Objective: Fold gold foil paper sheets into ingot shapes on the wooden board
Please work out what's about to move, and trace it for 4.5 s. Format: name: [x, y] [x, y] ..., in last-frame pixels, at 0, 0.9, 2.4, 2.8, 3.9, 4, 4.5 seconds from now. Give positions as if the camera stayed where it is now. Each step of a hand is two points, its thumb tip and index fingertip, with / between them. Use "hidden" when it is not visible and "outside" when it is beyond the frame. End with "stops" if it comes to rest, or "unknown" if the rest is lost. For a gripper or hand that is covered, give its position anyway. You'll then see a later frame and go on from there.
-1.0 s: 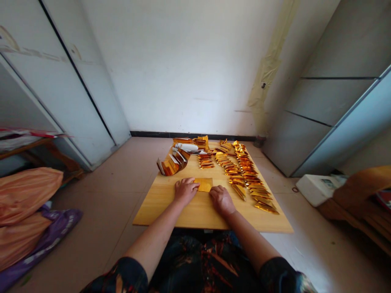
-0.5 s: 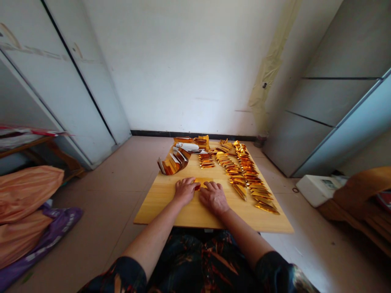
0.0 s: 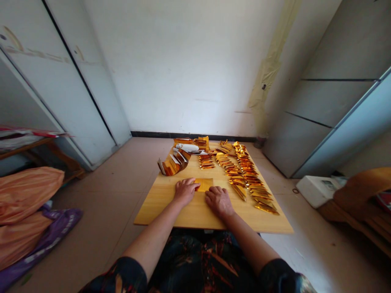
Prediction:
left hand: [193, 188]/[200, 185] [199, 192]/[199, 185] [196, 184]/[198, 186] [196, 184]/[198, 180] [196, 181]/[197, 176] [196, 181]/[197, 176] [197, 181]/[197, 180]
right hand: [206, 196]/[206, 196] [209, 190]/[210, 191] [210, 181]/[209, 182] [209, 183]/[210, 174] [211, 181]/[211, 182] stops

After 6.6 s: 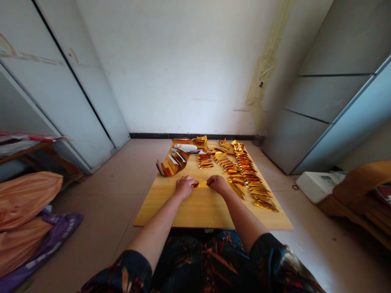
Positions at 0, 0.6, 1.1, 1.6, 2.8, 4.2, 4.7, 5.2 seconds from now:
right hand: [210, 184]/[207, 183] [210, 185]/[207, 184] [210, 185]/[207, 181] [211, 185]/[208, 183] [212, 190]/[205, 181] [206, 189]/[206, 191] [207, 188]/[206, 190] [206, 185]/[209, 187]

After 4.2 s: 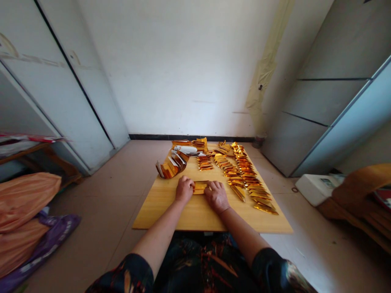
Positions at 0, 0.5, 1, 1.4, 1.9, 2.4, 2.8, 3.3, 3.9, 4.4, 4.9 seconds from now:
right hand: [206, 192]/[205, 193] [207, 190]/[206, 192] [206, 187]/[208, 189] [205, 187]/[208, 187] [205, 187]/[207, 186] [206, 187]/[209, 183] [203, 186]/[201, 187] [202, 187]/[202, 185] [200, 190]/[202, 186] stops

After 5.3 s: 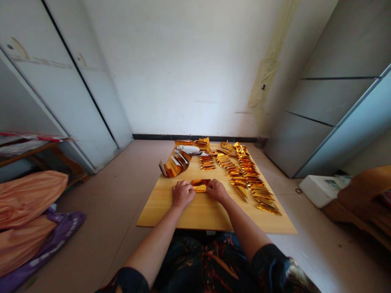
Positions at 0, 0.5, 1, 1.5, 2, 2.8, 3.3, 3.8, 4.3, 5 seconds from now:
left hand: [192, 190]/[193, 191] [193, 191]/[193, 186] [192, 191]/[190, 181] [192, 191]/[192, 189] [190, 192]/[194, 190] [197, 194]/[194, 193] [199, 192]/[202, 194] [197, 193]/[203, 194] [195, 192]/[199, 195] [197, 194]/[198, 196]
right hand: [209, 188]/[207, 191] [209, 191]/[208, 175] [209, 191]/[208, 185] [210, 191]/[208, 185] [211, 193]/[207, 193] [212, 193]/[211, 194] [208, 187]/[207, 177] [205, 184]/[203, 179] [205, 192]/[200, 189] [203, 193]/[202, 192]

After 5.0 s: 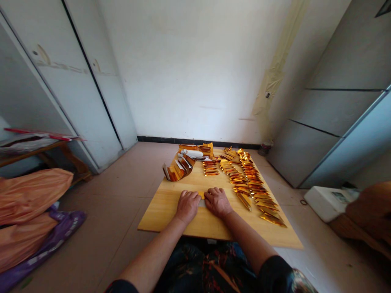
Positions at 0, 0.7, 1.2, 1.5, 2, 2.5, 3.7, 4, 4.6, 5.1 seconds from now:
right hand: [205, 199]/[204, 197] [215, 201]/[209, 198] [210, 205]/[209, 201] [209, 205]/[210, 201] [211, 203]/[209, 200] [210, 199]/[209, 200] stops

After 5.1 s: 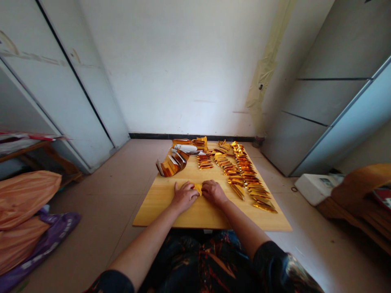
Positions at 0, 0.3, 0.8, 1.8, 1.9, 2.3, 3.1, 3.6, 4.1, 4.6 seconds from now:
left hand: [196, 196]/[199, 197] [194, 193]/[197, 195] [194, 192]/[194, 196] [192, 199]/[196, 198] [191, 200]/[197, 198] [189, 203]/[197, 198] [191, 203]/[197, 200] [195, 194]/[195, 196] stops

